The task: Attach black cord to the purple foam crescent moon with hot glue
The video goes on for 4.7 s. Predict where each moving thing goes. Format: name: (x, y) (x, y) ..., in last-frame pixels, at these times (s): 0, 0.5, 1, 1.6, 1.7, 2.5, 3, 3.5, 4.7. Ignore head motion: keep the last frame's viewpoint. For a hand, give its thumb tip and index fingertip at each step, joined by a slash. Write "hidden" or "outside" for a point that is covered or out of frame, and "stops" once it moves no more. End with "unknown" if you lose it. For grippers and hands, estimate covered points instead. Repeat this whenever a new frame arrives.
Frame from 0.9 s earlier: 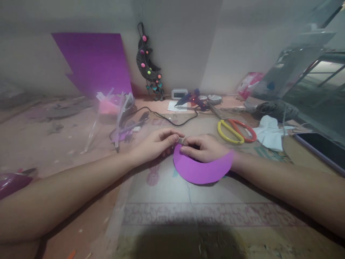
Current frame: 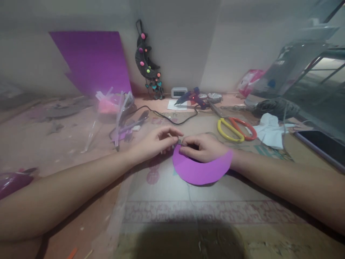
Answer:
purple foam crescent moon: (194, 173) (194, 174) (196, 167) (194, 167) (195, 165) (179, 173) (177, 153) (177, 154) (178, 157)
blue hot glue gun: (191, 97) (191, 97) (191, 97) (191, 97) (191, 97) (191, 97) (191, 97) (191, 97) (192, 88)
thin dark yarn cord: (180, 141) (181, 142) (182, 134) (182, 133) (181, 132) (182, 134) (183, 136) (184, 141) (187, 144)
left hand: (179, 139)/(181, 137) (182, 141)/(180, 144) (183, 139)/(180, 143) (181, 137)/(178, 142) (181, 136)/(177, 140) (182, 135)/(176, 137) (178, 138)/(178, 141) (179, 137)/(179, 140) (181, 138)/(175, 147)
right hand: (180, 150)/(189, 156) (180, 151)/(186, 156) (183, 140)/(187, 148) (185, 134)/(188, 145) (186, 132)/(187, 144) (181, 147)/(177, 149) (184, 133)/(190, 141) (190, 125)/(187, 128) (192, 96)/(195, 89)

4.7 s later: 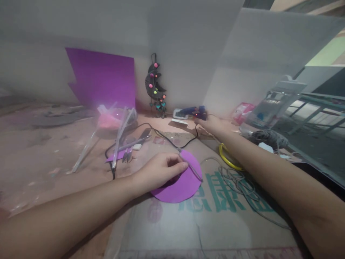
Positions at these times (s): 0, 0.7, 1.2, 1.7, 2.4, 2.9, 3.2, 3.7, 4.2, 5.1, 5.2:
blue hot glue gun: (195, 112) (228, 156) (224, 160) (222, 163) (219, 165) (219, 166) (219, 166) (220, 165) (221, 162) (223, 157) (228, 149)
right hand: (195, 119)/(196, 114) (212, 159)/(209, 159) (212, 164)/(214, 169) (208, 168)/(216, 173) (206, 170)/(216, 174) (205, 170)/(218, 174) stops

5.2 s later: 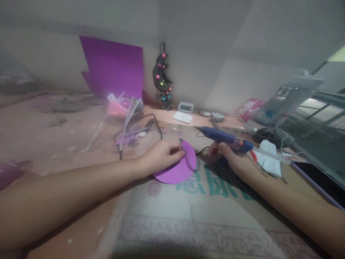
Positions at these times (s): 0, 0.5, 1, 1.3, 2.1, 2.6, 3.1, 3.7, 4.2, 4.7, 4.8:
purple foam crescent moon: (181, 170) (182, 171) (181, 172) (180, 168) (182, 172) (183, 181) (183, 183) (184, 184) (184, 185) (184, 188) (184, 188)
blue hot glue gun: (226, 140) (209, 111) (194, 110) stops
thin dark yarn cord: (189, 163) (190, 164) (190, 162) (189, 158) (195, 140) (190, 154) (191, 151) (192, 151) (190, 153) stops
left hand: (185, 152)/(180, 160) (185, 153)/(181, 161) (185, 153)/(180, 161) (185, 148)/(177, 157) (187, 155)/(178, 163) (189, 164)/(180, 172) (189, 166)/(181, 172) (189, 167)/(182, 173) (188, 167)/(183, 173) (188, 152)/(188, 151) (188, 153)/(188, 152)
right hand: (217, 142)/(212, 155) (204, 117)/(209, 119) (194, 117)/(198, 118) (209, 117)/(208, 114) (206, 138)/(207, 140) (194, 155)/(189, 142) (196, 148)/(197, 150) (201, 148)/(193, 140) (190, 160)/(189, 156) (191, 158)/(193, 163) (191, 159)/(193, 163)

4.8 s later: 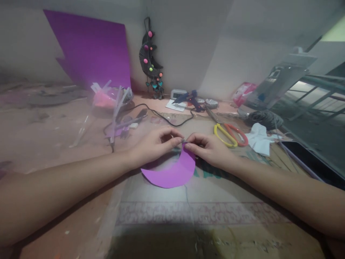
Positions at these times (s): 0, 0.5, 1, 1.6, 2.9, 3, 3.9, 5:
left hand: (181, 140)/(182, 139) (180, 141)/(181, 143) (181, 142)/(181, 145) (183, 144)/(183, 147) (183, 143)/(183, 139) stops
right hand: (184, 146)/(187, 150) (188, 141)/(188, 142) (190, 138)/(191, 146) (188, 139)/(188, 146) (186, 143)/(189, 149) stops

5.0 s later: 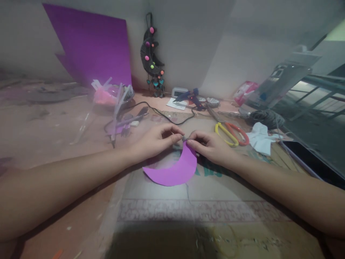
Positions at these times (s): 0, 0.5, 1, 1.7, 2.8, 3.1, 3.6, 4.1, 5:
purple foam crescent moon: (181, 172) (182, 174) (183, 170) (182, 164) (181, 164) (181, 164) (181, 167) stops
left hand: (182, 137)/(183, 135) (183, 137)/(182, 142) (188, 153)/(186, 155) (186, 148)/(182, 153) (185, 148)/(181, 153) (185, 148)/(181, 153) (184, 153)/(181, 157) (184, 154)/(180, 159) (185, 155)/(181, 159)
right hand: (187, 142)/(190, 149) (189, 138)/(189, 142) (192, 133)/(191, 139) (192, 134)/(194, 135) (189, 138)/(189, 133) (191, 135)/(193, 139) (193, 131)/(194, 142) (189, 143)/(187, 141) (188, 137)/(190, 137)

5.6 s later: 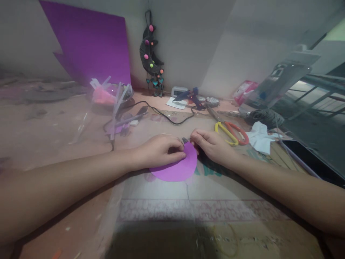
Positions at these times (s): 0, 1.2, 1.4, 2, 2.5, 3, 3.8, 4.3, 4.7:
purple foam crescent moon: (182, 169) (181, 169) (181, 169) (182, 168) (182, 168) (181, 169) (202, 132) (188, 129) (188, 132)
thin dark yarn cord: (186, 140) (186, 140) (186, 140) (186, 139) (187, 138) (188, 138) (189, 123) (182, 118) (179, 131)
left hand: (185, 155)/(182, 158) (185, 154)/(181, 158) (185, 154)/(181, 158) (185, 154)/(182, 157) (185, 154)/(181, 157) (185, 154)/(181, 157) (187, 142)/(181, 137) (185, 135)/(189, 142) (178, 127)/(181, 136)
right hand: (190, 134)/(195, 147) (186, 144)/(186, 143) (187, 142)/(187, 144) (189, 138)/(188, 138) (194, 132)/(192, 128) (200, 132)/(195, 125) (199, 137)/(210, 145) (185, 148)/(187, 147) (208, 128)/(206, 128)

